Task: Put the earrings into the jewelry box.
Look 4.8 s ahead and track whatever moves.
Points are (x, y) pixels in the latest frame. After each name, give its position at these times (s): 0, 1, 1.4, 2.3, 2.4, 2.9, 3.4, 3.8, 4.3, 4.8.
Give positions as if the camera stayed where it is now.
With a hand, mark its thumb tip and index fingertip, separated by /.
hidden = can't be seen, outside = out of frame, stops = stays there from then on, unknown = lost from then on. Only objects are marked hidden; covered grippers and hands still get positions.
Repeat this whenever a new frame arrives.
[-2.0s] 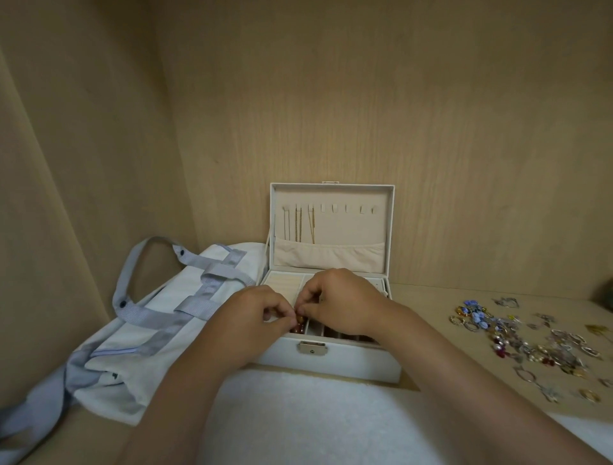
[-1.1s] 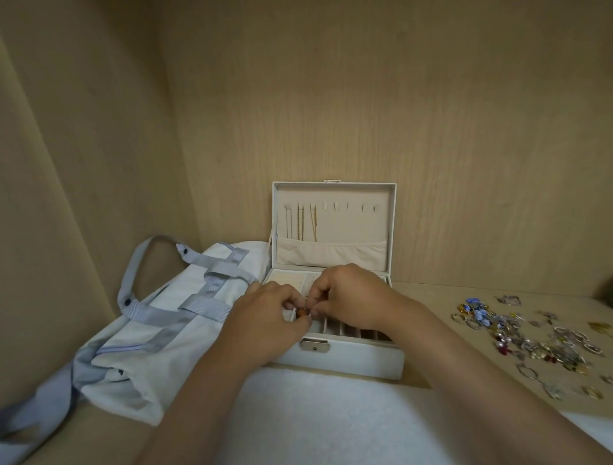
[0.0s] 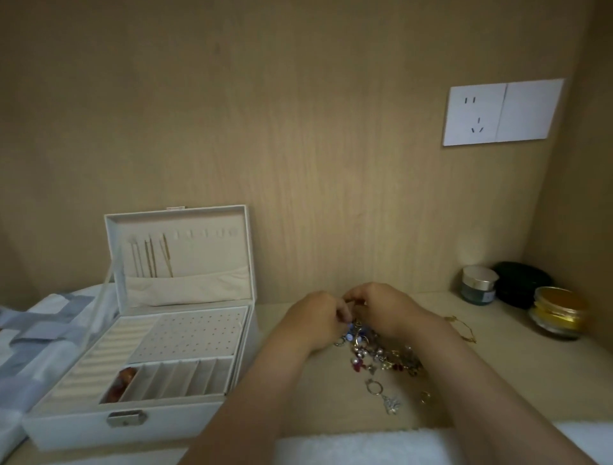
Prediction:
blue flower earring: (347, 337) (345, 330) (346, 323) (320, 299) (322, 301) (319, 298) (236, 292) (136, 327) (121, 344) (115, 338)
blue flower earring: (347, 318) (347, 318) (345, 319) (338, 321) (337, 321) (345, 301) (267, 314) (193, 339) hidden hidden
left hand: (347, 324)/(351, 322) (341, 322)/(344, 318) (347, 335)/(350, 325) (323, 305)/(325, 298) (324, 308)/(325, 300) (321, 285)/(316, 303) (234, 280)/(236, 294) (138, 315)/(144, 323) (130, 333)/(133, 334) (132, 338)/(125, 337)
right hand: (353, 308)/(338, 306) (359, 325)/(358, 327) (359, 331)/(355, 331) (342, 321)/(330, 313) (340, 318)/(332, 312) (343, 284)/(351, 305) (261, 292)/(272, 315) (172, 326)/(193, 334) (122, 348)/(124, 327) (128, 332)/(129, 334)

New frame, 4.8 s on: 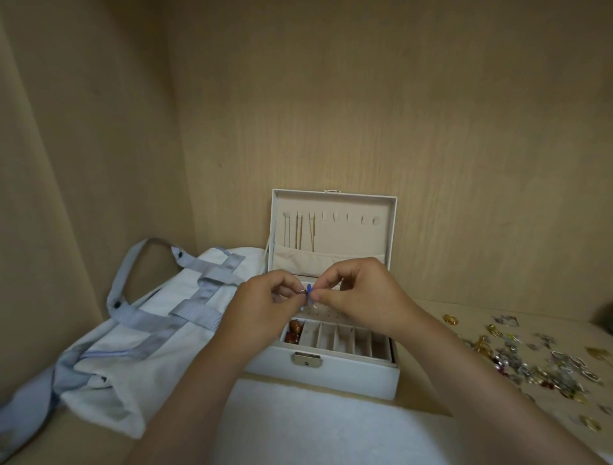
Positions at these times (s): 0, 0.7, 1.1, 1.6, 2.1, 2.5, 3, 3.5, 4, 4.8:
blue flower earring: (308, 291) (316, 298) (313, 298) (310, 323) (305, 341) stops
blue flower earring: hidden hidden hidden hidden hidden (345, 305) (340, 304) (321, 281) (315, 289) (316, 297)
left hand: (307, 296)/(305, 293) (311, 292)/(316, 285) (308, 294)/(310, 286) (303, 318)/(309, 312) (302, 325)/(308, 323) (314, 324)/(319, 327) (315, 328)/(318, 337) (323, 296)/(331, 286) (312, 293)/(319, 285) (308, 290)/(312, 288)
right hand: (312, 289)/(314, 291) (315, 288)/(313, 291) (319, 292)/(310, 279) (313, 319)/(306, 316) (306, 334)/(302, 332) (355, 283)/(337, 287) (347, 306)/(343, 303) (329, 275)/(320, 277) (321, 284)/(317, 282) (319, 292)/(314, 287)

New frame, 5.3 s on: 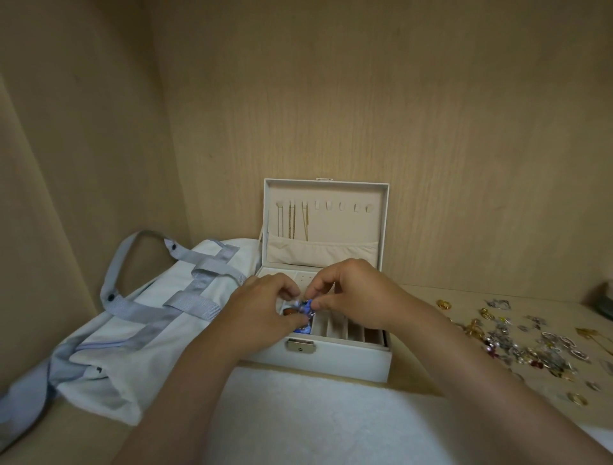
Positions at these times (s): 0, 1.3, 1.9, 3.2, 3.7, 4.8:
white jewelry box: (317, 291) (317, 291) (317, 291) (317, 291) (317, 291) (337, 293)
blue flower earring: (306, 309) (309, 322) hidden (379, 331) stops
thin jeweled ring: hidden hidden (453, 320) hidden (390, 266) hidden
ornate gold ring: (443, 305) (443, 305) hidden (450, 305) (394, 275) (376, 295)
left hand: (309, 315)/(301, 295) (309, 318)/(306, 316) (352, 278)/(358, 272) (442, 303)/(439, 306) (380, 261)/(380, 268) (310, 293)/(314, 298)
right hand: (310, 304)/(305, 299) (325, 311)/(304, 316) (398, 266)/(383, 263) (453, 308)/(440, 304) (391, 279)/(385, 273) (365, 312)/(365, 276)

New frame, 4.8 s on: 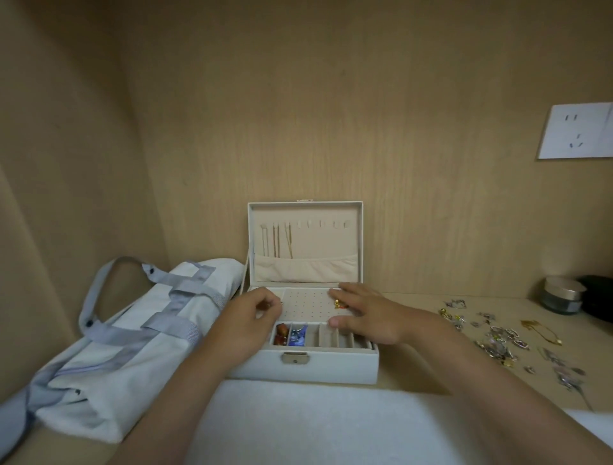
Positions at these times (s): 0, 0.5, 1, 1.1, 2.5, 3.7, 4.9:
white jewelry box: (303, 304) (342, 305) stops
thin jeweled ring: hidden (322, 289) (295, 286) (293, 291) hidden hidden hidden
ornate gold ring: (339, 303) hidden hidden hidden (380, 310) (297, 283) (302, 306)
left hand: (278, 305)/(281, 310) (319, 284)/(323, 293) (295, 283)/(299, 292) (293, 289)/(298, 299) (297, 311)/(305, 307) (295, 286)/(298, 281) (295, 306)/(304, 299)
right hand: (329, 320)/(331, 286) (346, 296)/(337, 265) (296, 288)/(293, 284) (293, 296)/(291, 291) (360, 297)/(352, 298) (300, 291)/(294, 275) (307, 302)/(307, 308)

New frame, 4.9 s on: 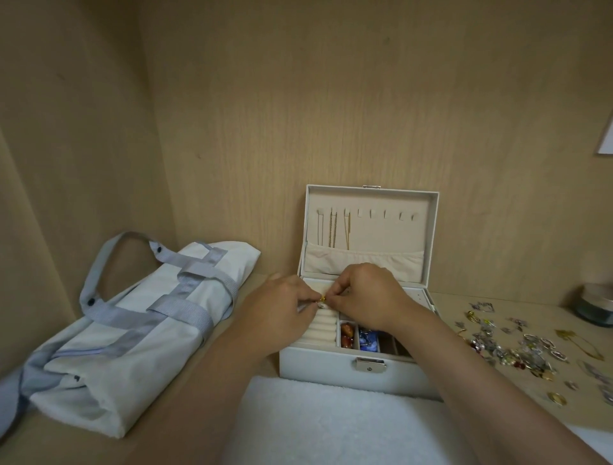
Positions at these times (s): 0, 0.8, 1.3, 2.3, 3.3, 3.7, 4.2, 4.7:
gold ring: hidden hidden hidden (456, 342) (430, 289) (423, 280) (344, 274) (315, 267)
left hand: (316, 299)/(325, 291) (314, 299)/(318, 290) (321, 304)/(325, 290) (455, 313)/(443, 293) (423, 286)/(437, 282) (415, 278)/(428, 272) (338, 273)/(350, 266) (320, 268)/(317, 257)
right hand: (328, 294)/(327, 301) (317, 297)/(309, 297) (333, 300)/(318, 297) (456, 332)/(448, 332) (444, 327)/(436, 324) (464, 293)/(453, 303) (374, 297)/(369, 291) (317, 268)/(315, 265)

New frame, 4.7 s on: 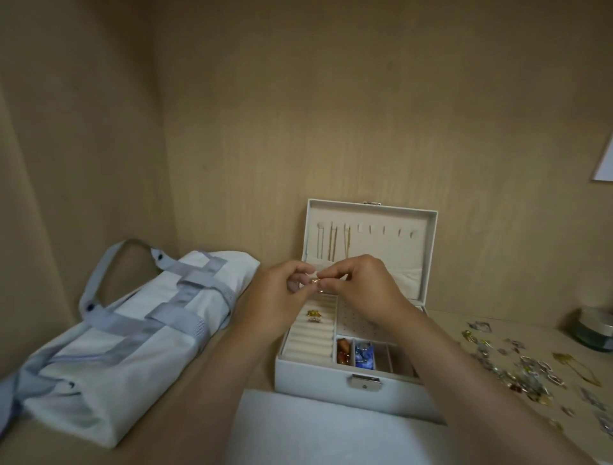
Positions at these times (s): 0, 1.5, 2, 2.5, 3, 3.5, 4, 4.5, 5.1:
gold ring: (315, 281) (320, 298) stops
silver ring: (395, 334) (395, 334) (348, 312) (326, 291) (325, 277) (316, 297) (316, 301) (318, 307) hidden
left hand: (320, 282)/(317, 271) (316, 287)/(322, 272) (326, 303)/(328, 289) (328, 298)/(332, 286) (317, 282)/(314, 275) (308, 302)/(303, 285) (310, 304)/(316, 297) (314, 309)/(324, 295) (321, 315)/(322, 298)
right hand: (317, 282)/(315, 278) (368, 300)/(360, 299) (352, 318)/(348, 309) (331, 298)/(327, 276) (326, 277)/(324, 270) (315, 301)/(311, 301) (316, 301)/(310, 299) (324, 303)/(317, 300) (327, 309)/(316, 308)

